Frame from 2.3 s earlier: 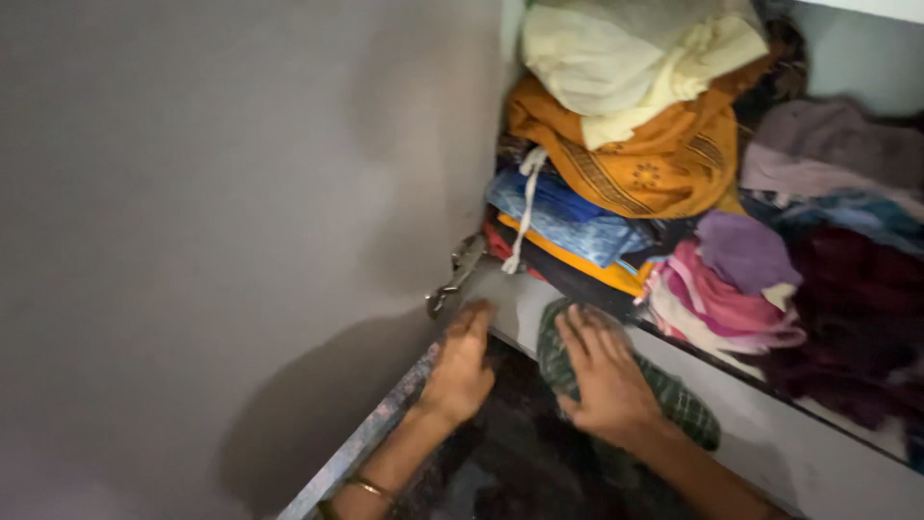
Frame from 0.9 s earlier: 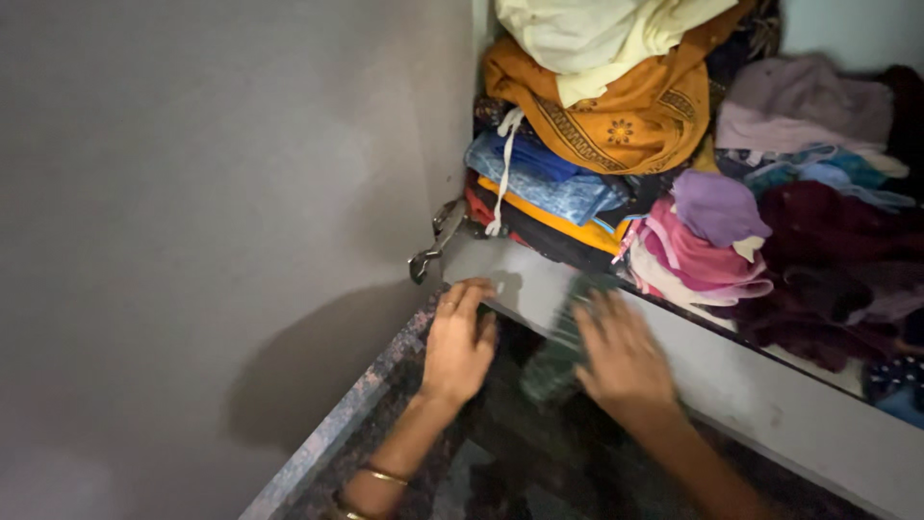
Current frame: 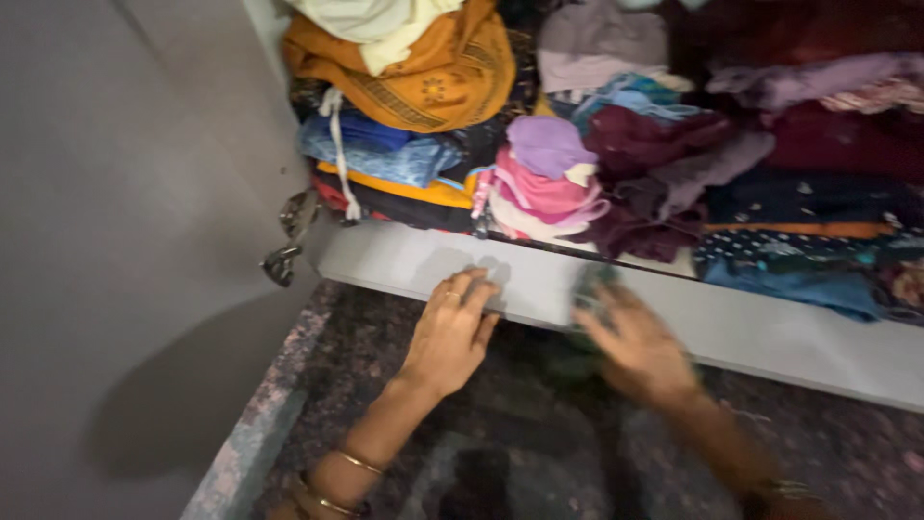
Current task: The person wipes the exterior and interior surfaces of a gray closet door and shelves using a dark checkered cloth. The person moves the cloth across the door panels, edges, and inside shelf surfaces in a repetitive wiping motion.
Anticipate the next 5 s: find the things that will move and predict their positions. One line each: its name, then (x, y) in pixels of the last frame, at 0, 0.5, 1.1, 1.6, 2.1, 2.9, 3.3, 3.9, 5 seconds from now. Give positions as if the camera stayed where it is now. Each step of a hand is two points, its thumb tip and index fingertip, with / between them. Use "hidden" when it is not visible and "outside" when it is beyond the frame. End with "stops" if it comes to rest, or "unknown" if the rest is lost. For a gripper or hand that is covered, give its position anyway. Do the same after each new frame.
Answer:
dark green checkered cloth: (589, 329) outside (547, 355) (469, 307) (431, 275) outside hidden hidden hidden
left hand: (492, 317)/(492, 289) (523, 360)/(542, 316) (514, 346)/(524, 317) (407, 302)/(409, 284) (381, 215)/(386, 201) outside unknown
right hand: (609, 356)/(581, 314) outside (558, 364)/(560, 314) (468, 332)/(436, 286) (474, 227)/(457, 195) unknown

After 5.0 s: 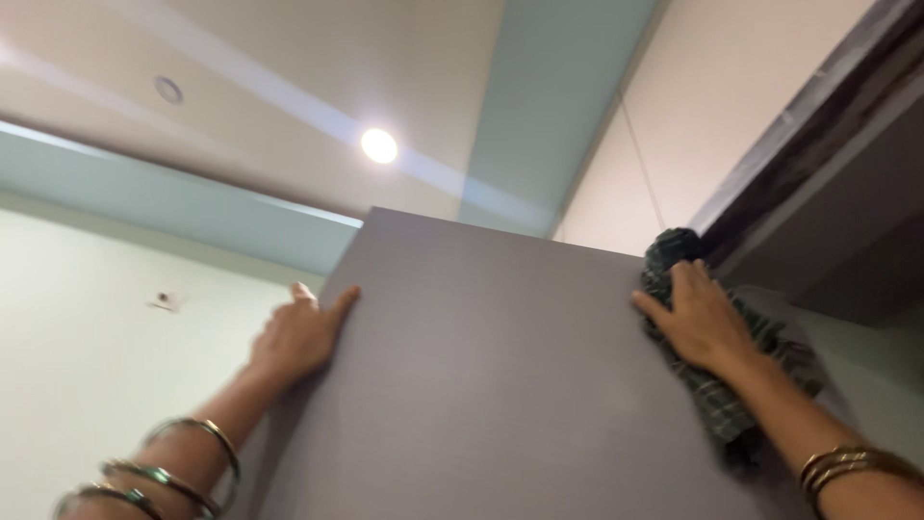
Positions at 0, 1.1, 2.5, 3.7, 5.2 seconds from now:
dark green checkered cloth: (716, 350) (453, 238) (584, 320) (690, 339) (591, 283)
left hand: (355, 289)/(293, 281) (349, 289)/(325, 295) (516, 325)/(505, 262) (520, 301)/(492, 254) (402, 292)/(362, 251)
right hand: (636, 292)/(675, 280) (399, 196)/(398, 162) (515, 271)/(523, 236) (627, 305)/(634, 277) (515, 244)/(534, 218)

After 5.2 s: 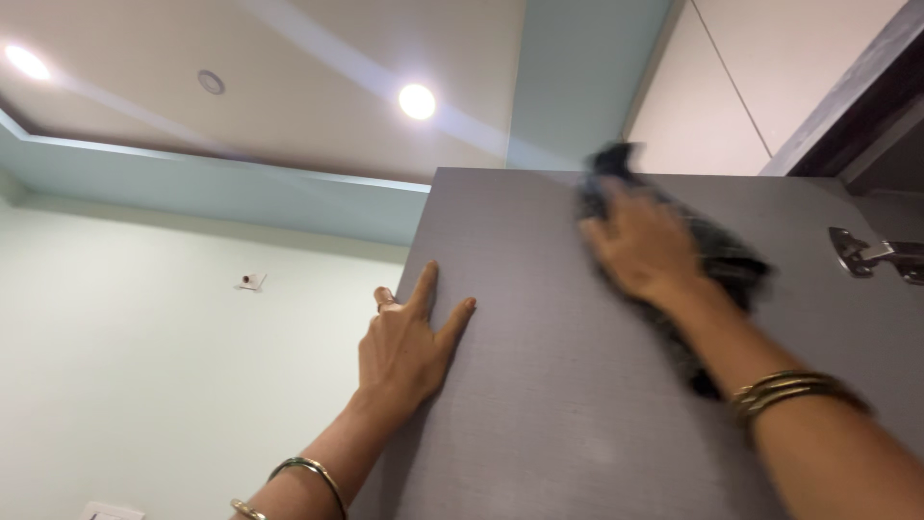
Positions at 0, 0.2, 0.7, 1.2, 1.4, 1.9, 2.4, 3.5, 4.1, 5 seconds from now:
dark green checkered cloth: (676, 263) (544, 256) (486, 265) (615, 292) (748, 318) (876, 360) outside (785, 341) (609, 310) (537, 295)
left hand: (474, 300)/(427, 260) (467, 306)/(407, 262) (480, 321)/(366, 279) (490, 336)/(389, 298) (491, 341)/(385, 300) (499, 356)/(440, 279) (670, 378)/(626, 306) (626, 380)/(591, 320) (482, 360)/(395, 319) (432, 424)/(355, 334)
right hand: (584, 229)/(601, 196) (485, 253)/(479, 216) (409, 265)/(409, 244) (543, 262)/(553, 229) (670, 253)/(707, 228) (769, 291)/(807, 255) (865, 318)/(899, 293) (687, 312)/(694, 298) (528, 291)/(538, 243) (442, 278)/(458, 228)

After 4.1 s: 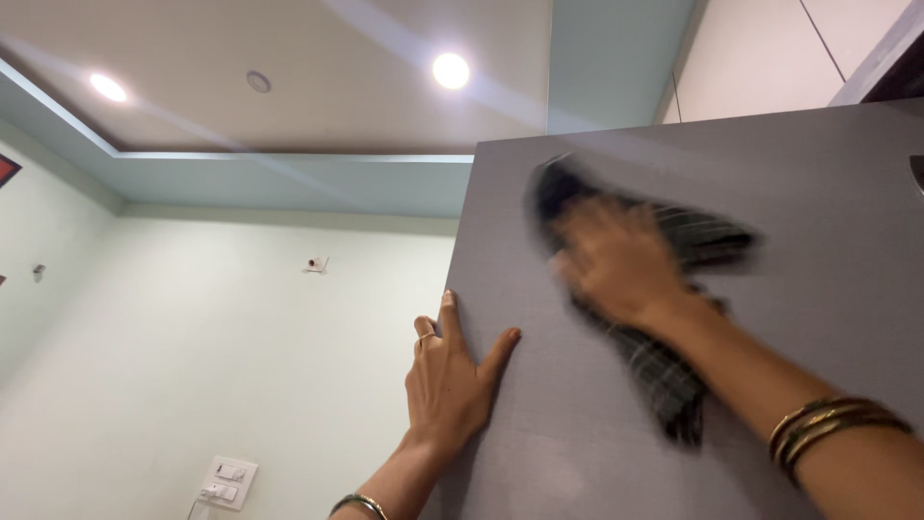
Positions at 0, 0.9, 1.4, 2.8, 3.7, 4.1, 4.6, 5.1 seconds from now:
dark green checkered cloth: (642, 277) (570, 269) (673, 273) (843, 391) outside outside (905, 364) (868, 354)
left hand: (519, 334)/(440, 302) (479, 391)/(406, 319) (431, 342)/(420, 320) (654, 327)/(620, 300) (862, 415)/(807, 335) (854, 420)/(804, 339) (793, 417)/(773, 351) (579, 415)/(568, 373)
right hand: (561, 266)/(568, 218) (479, 262)/(490, 212) (574, 248)/(607, 207) (747, 381)/(742, 321) (911, 323)/outside outside (797, 313)/(831, 261) (756, 315)/(795, 268)

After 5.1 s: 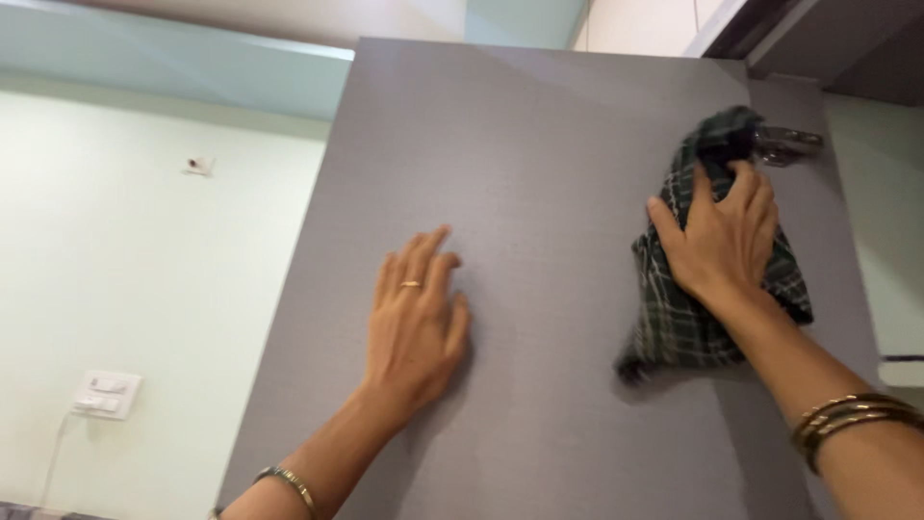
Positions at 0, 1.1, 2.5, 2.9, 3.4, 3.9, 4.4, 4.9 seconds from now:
dark green checkered cloth: (716, 257) (494, 255) outside (552, 361) (735, 332) (759, 396) outside outside
left hand: (458, 304)/(453, 265) (332, 439)/(296, 363) (136, 432)/(231, 427) (225, 401)/(241, 395) (414, 362)/(353, 338) (619, 392)/(563, 325) (741, 493)/(689, 390) outside/(753, 440)
right hand: (637, 218)/(680, 175) (406, 225)/(426, 164) outside/(252, 503) (447, 326)/(475, 257) (639, 308)/(660, 261) (681, 392)/(673, 335) (745, 451)/(773, 382) outside

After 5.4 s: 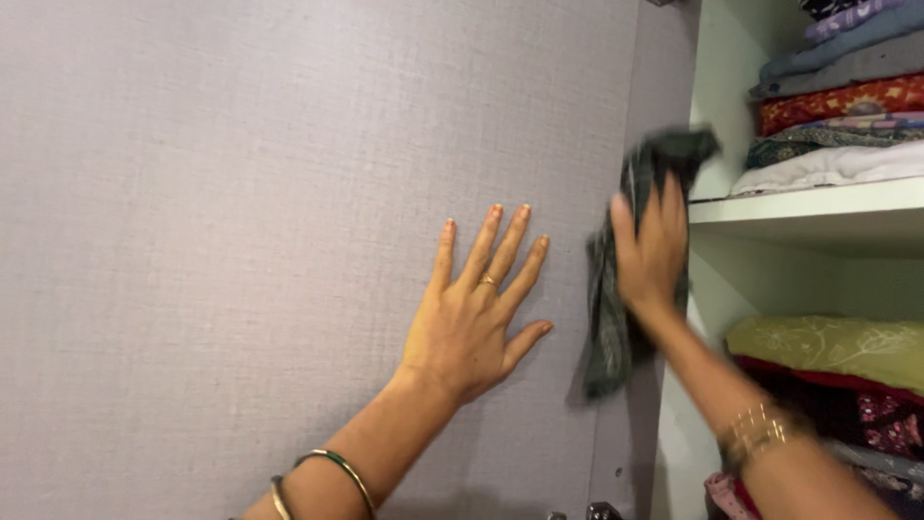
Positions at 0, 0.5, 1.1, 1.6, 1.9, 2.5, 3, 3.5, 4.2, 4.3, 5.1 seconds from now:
dark green checkered cloth: (641, 260) (636, 239) (624, 273) (535, 393) (524, 191) (373, 180) (181, 329) (97, 351) (39, 510) outside (207, 403)
left hand: (552, 328)/(544, 237) (556, 326)/(544, 236) (555, 325)/(512, 220) (393, 265)/(341, 195) (243, 298)/(170, 215) outside outside outside outside outside outside
right hand: (616, 218)/(647, 191) (608, 201)/(655, 155) (568, 271)/(565, 202) (502, 452)/(466, 428) (446, 164)/(500, 83) (262, 157)/(319, 65) (83, 368)/(2, 278) outside outside outside (140, 445)/(68, 404)

